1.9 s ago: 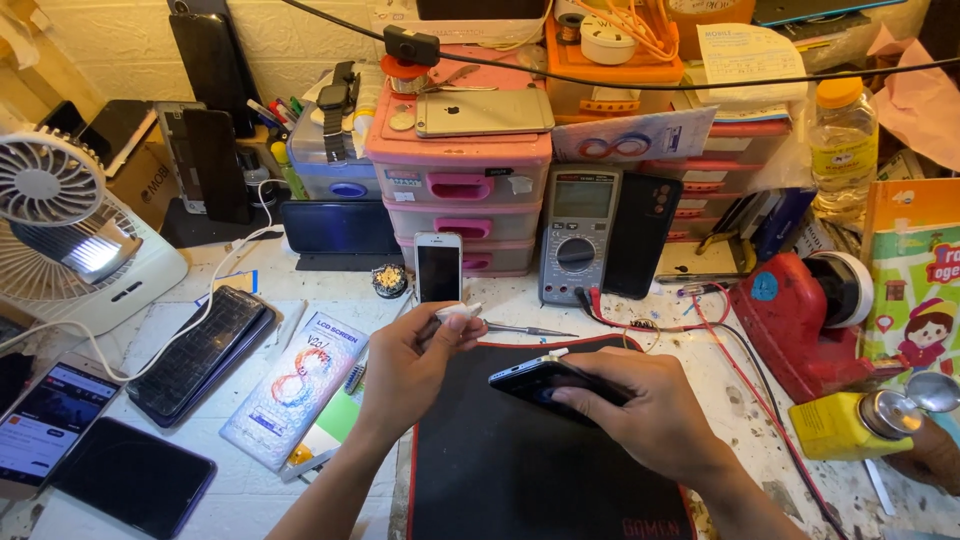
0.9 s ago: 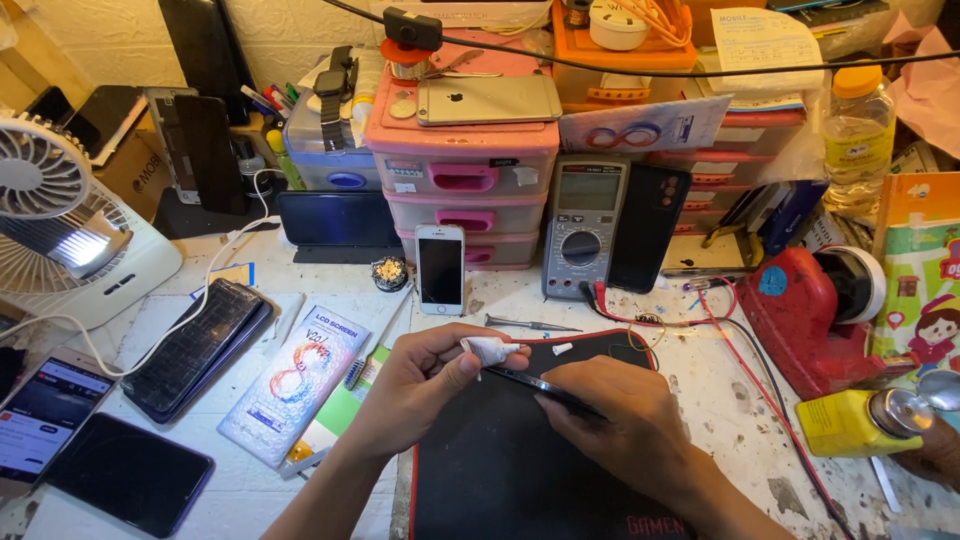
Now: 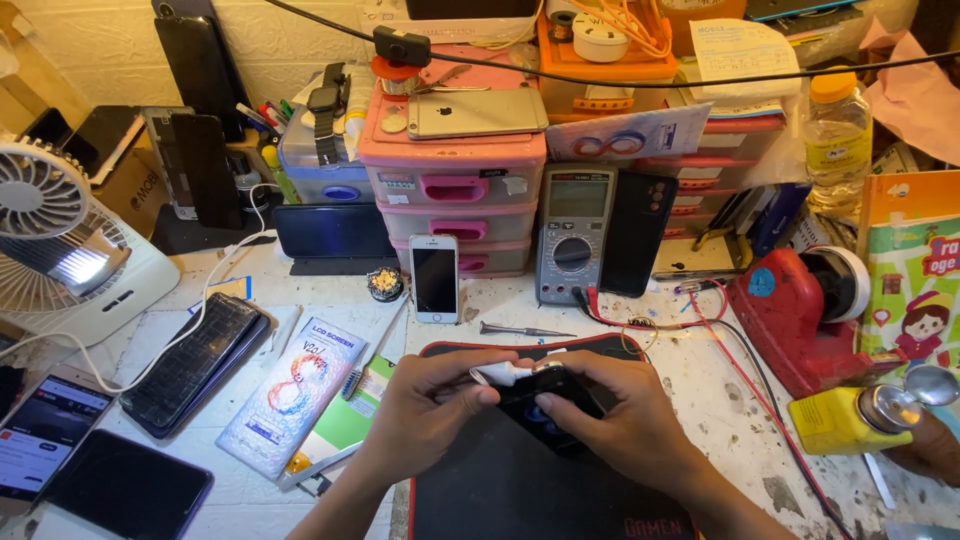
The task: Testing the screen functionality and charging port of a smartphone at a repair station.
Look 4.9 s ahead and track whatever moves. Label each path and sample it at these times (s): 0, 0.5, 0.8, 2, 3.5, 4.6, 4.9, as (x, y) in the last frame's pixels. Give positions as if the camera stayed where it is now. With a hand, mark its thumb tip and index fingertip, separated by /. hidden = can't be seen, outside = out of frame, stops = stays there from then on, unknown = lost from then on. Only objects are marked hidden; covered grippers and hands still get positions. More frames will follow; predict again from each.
black smartphone: (546, 409) (550, 411) (553, 415) (597, 473) (560, 417) stops
small white glue tube: (499, 374) (508, 388) (517, 388) (559, 456) (520, 387) stops
left hand: (499, 389)/(519, 356) (512, 405)/(513, 367) (519, 400)/(521, 363) (562, 472)/(573, 434) (528, 400)/(529, 363) stops
right hand: (542, 402)/(532, 369) (547, 393)/(539, 373) (543, 397)/(534, 376) (614, 455)/(595, 452) (552, 394)/(546, 380) stops

